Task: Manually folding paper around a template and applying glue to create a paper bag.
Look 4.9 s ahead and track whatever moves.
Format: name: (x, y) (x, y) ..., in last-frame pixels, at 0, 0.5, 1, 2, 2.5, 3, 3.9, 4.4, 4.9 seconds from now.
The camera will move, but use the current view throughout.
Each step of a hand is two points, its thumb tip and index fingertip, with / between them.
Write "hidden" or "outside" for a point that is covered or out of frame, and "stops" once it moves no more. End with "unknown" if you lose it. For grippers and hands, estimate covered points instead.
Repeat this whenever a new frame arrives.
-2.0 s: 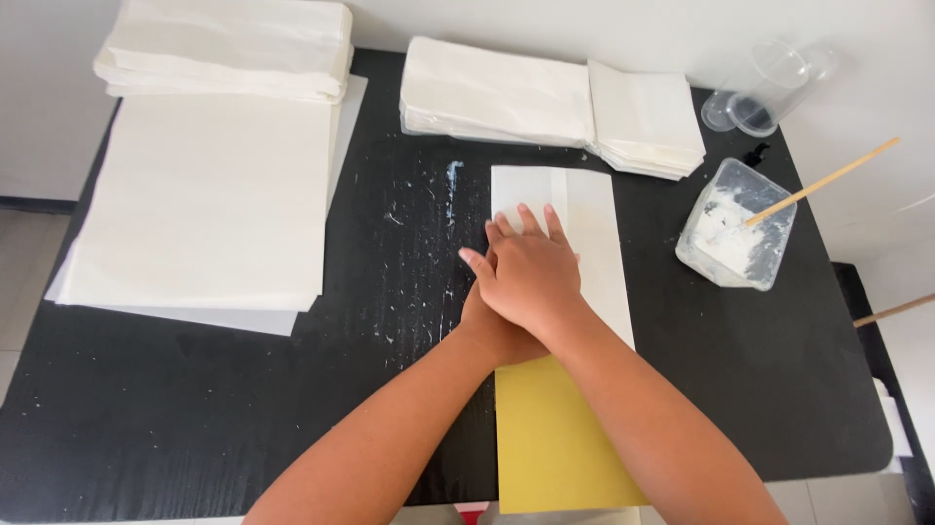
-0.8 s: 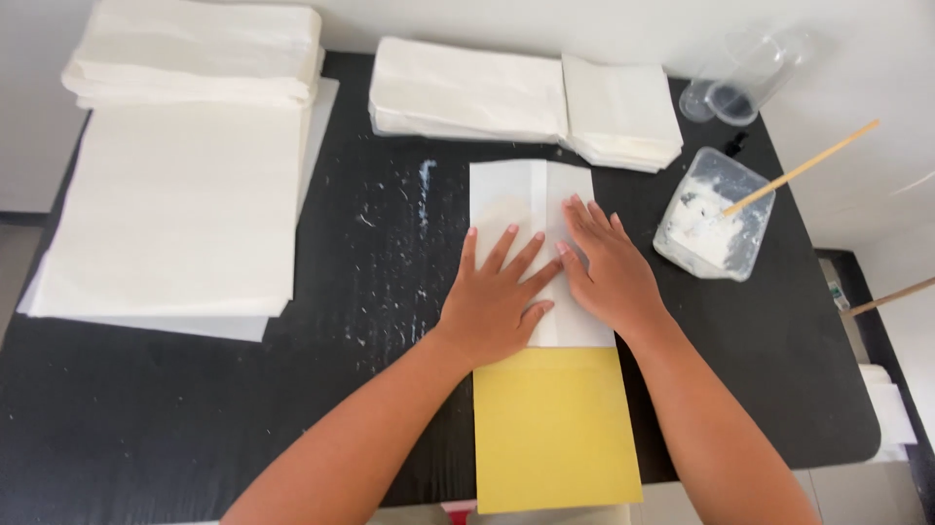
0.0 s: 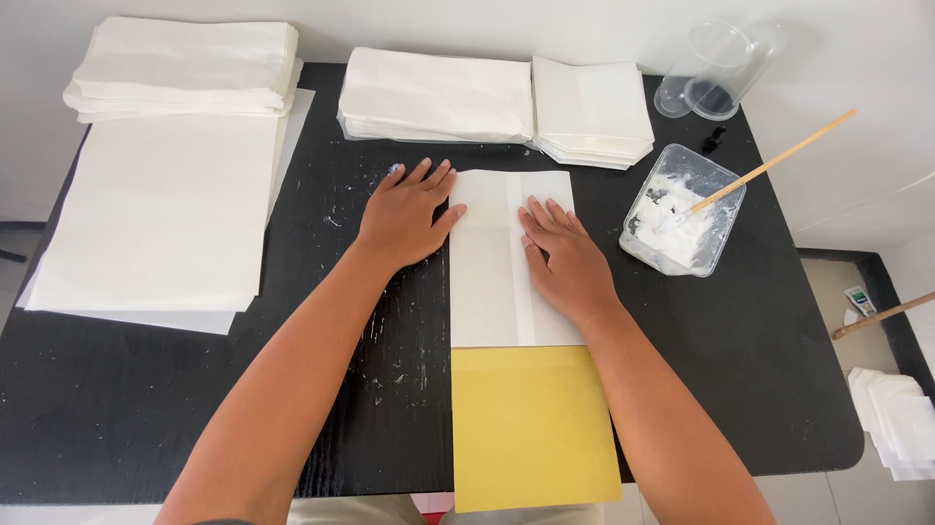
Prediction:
white paper sheet: (511, 257) (507, 258) (509, 260) (505, 258) (506, 259) (506, 255) (495, 270) (438, 251) (438, 243)
left hand: (460, 208)/(453, 176) (466, 259)/(463, 222) (466, 222)/(459, 188) (469, 252)/(456, 214) (462, 391)/(457, 344) (513, 327)/(478, 248) (499, 273)/(498, 213) (410, 264)/(385, 244) (535, 342)/(524, 285)
right hand: (526, 238)/(517, 211) (523, 240)/(511, 215) (513, 246)/(509, 217) (510, 243)/(509, 216) (520, 237)/(510, 216) (520, 231)/(509, 213) (507, 244)/(518, 209) (511, 241)/(519, 208) (525, 233)/(515, 206)

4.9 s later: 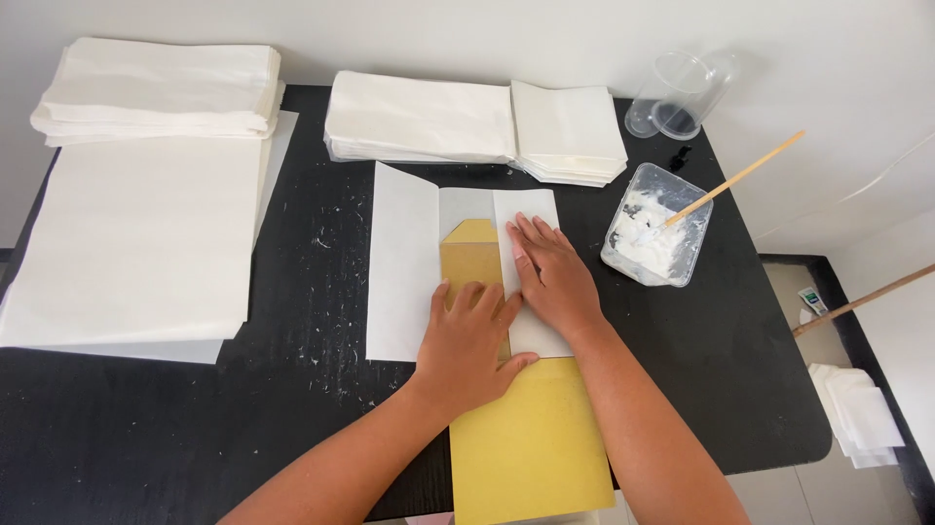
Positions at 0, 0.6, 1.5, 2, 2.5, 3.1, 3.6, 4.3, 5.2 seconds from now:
wooden glue brush: (730, 182) (737, 180) (787, 166) (812, 171) (771, 184) (756, 159) (789, 166) (860, 196) (823, 186)
right hand: (516, 251)/(504, 225) (689, 190)/(670, 184) (732, 189)/(730, 181) (750, 191)/(753, 163) (709, 195)/(712, 171) (713, 198)/(707, 179) (737, 198)/(733, 175) (780, 198)/(798, 175) (741, 218)/(739, 195)

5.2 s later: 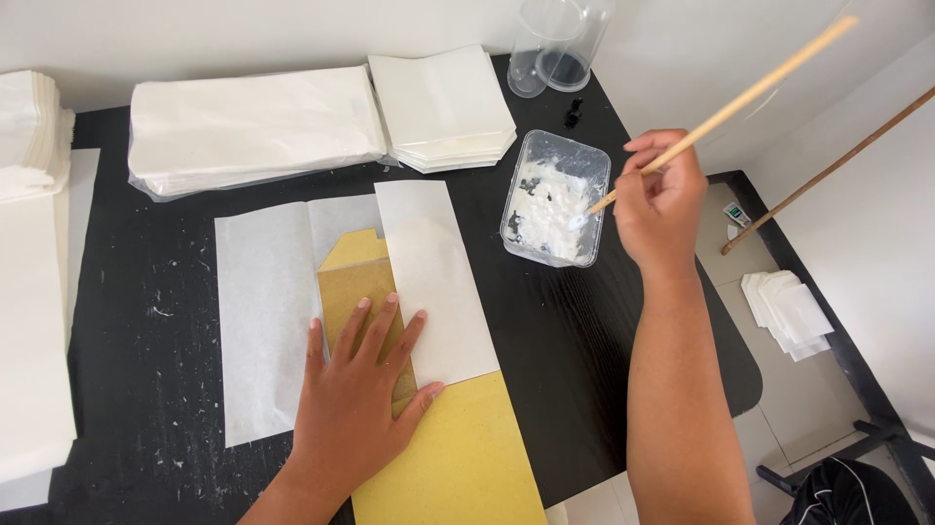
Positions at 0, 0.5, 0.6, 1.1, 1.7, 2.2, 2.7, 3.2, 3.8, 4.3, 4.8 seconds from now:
white paper sheet: (307, 298) (307, 299) (309, 297) (307, 303) (304, 299) (302, 306) (289, 300) (303, 289) (311, 286) (362, 265) (363, 264)
wooden glue brush: (714, 121) (727, 123) (754, 139) (678, 161) (412, 252) (304, 221) (303, 218) (362, 307) (360, 313) (360, 304) (360, 298)
left hand: (439, 386)/(421, 316) (440, 385)/(422, 315) (441, 386)/(421, 315) (443, 384)/(420, 315) (446, 380)/(424, 311) (433, 385)/(418, 326) (430, 388)/(414, 325) (428, 385)/(385, 336) (424, 384)/(387, 340) (367, 351)/(346, 319) (372, 363)/(352, 329)
right hand: (635, 177)/(628, 153) (646, 173)/(645, 143) (675, 168)/(677, 142) (633, 165)/(638, 143) (334, 294)/(346, 266) (263, 242)/(274, 233) (256, 273)/(266, 256) (272, 364)/(269, 345) (272, 366)/(267, 354) (281, 367)/(277, 351) (280, 353)/(273, 338)

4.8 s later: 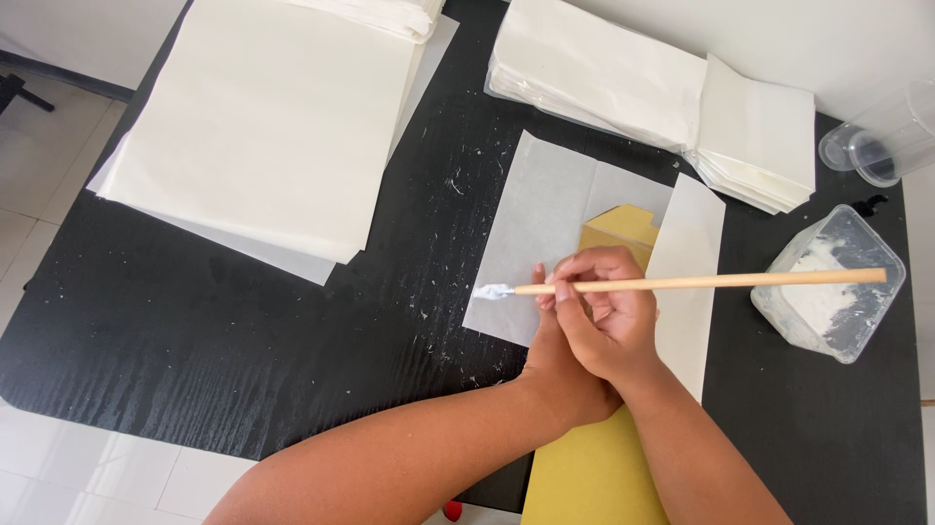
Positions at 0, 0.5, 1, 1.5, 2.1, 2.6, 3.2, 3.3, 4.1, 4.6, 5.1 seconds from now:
white paper sheet: (561, 233) (559, 235) (557, 234) (538, 234) (539, 234) (549, 230) (548, 234) (545, 235) (550, 233) (545, 251) (546, 250)
wooden glue brush: (679, 283) (658, 288) (674, 261) (637, 205) (635, 208) (678, 243) (674, 266) (672, 270) (678, 227) (634, 166) (652, 170)
left hand: (522, 321)/(512, 281) (622, 378)/(597, 310) (637, 383)/(609, 309) (638, 379)/(625, 313) (634, 381)/(625, 312) (631, 381)/(626, 309) (631, 382)/(643, 312) (632, 381)/(654, 315) (641, 384)/(633, 306) (642, 383)/(640, 307) (644, 384)/(640, 310)
right hand: (561, 285)/(565, 270) (545, 306)/(546, 285) (570, 275)/(579, 255) (553, 234)/(574, 229) (556, 232)/(579, 230) (573, 244)/(591, 232) (564, 264)/(576, 251) (560, 261)/(573, 249) (588, 234)/(601, 218) (559, 191)/(568, 170) (571, 192)/(582, 172)

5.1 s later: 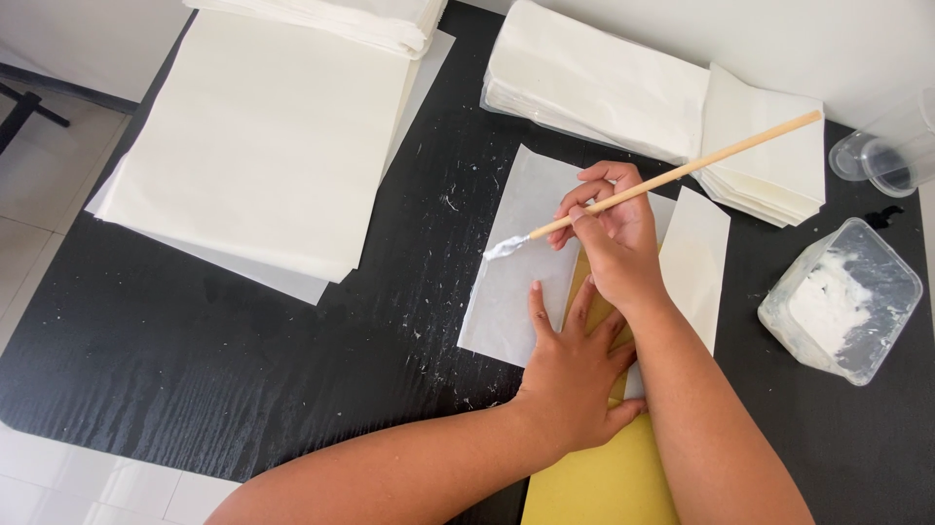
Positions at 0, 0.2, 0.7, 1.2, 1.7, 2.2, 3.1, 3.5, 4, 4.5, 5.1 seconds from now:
wooden glue brush: (653, 182) (645, 185) (671, 181) (616, 175) (626, 172) (668, 169) (654, 188) (636, 176) (646, 168) (659, 187) (653, 186)
right hand: (571, 205)/(581, 185) (564, 210)/(573, 191) (575, 200)/(587, 188) (559, 191)/(575, 188) (566, 190)/(580, 183) (583, 183)/(601, 176) (573, 207)/(584, 194) (571, 198)/(585, 188) (572, 187)/(589, 185) (586, 198)/(595, 186) (586, 197)/(593, 184)

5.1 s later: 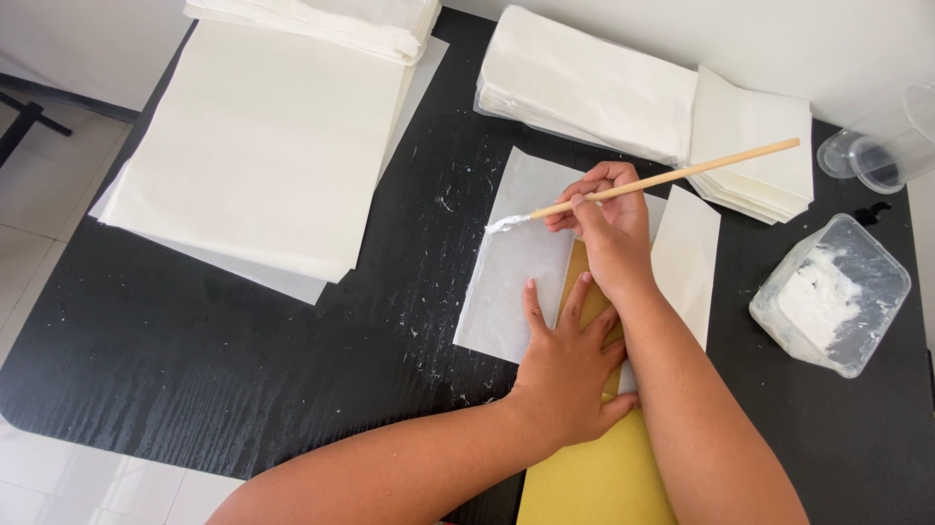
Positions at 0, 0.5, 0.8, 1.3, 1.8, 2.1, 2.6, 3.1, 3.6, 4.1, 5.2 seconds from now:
wooden glue brush: (643, 184) (663, 180) (623, 174) (630, 171) (656, 169) (654, 185) (650, 184) (654, 178) (661, 185) (623, 215) (606, 220)
right hand: (578, 196)/(584, 183) (583, 180)/(594, 175) (578, 173)/(588, 180) (579, 169)/(593, 179) (586, 167)/(602, 176) (591, 192)/(599, 179) (586, 189)/(594, 182) (582, 178)/(592, 179) (604, 175)/(591, 178) (611, 196)/(606, 197) (576, 221)/(563, 209)

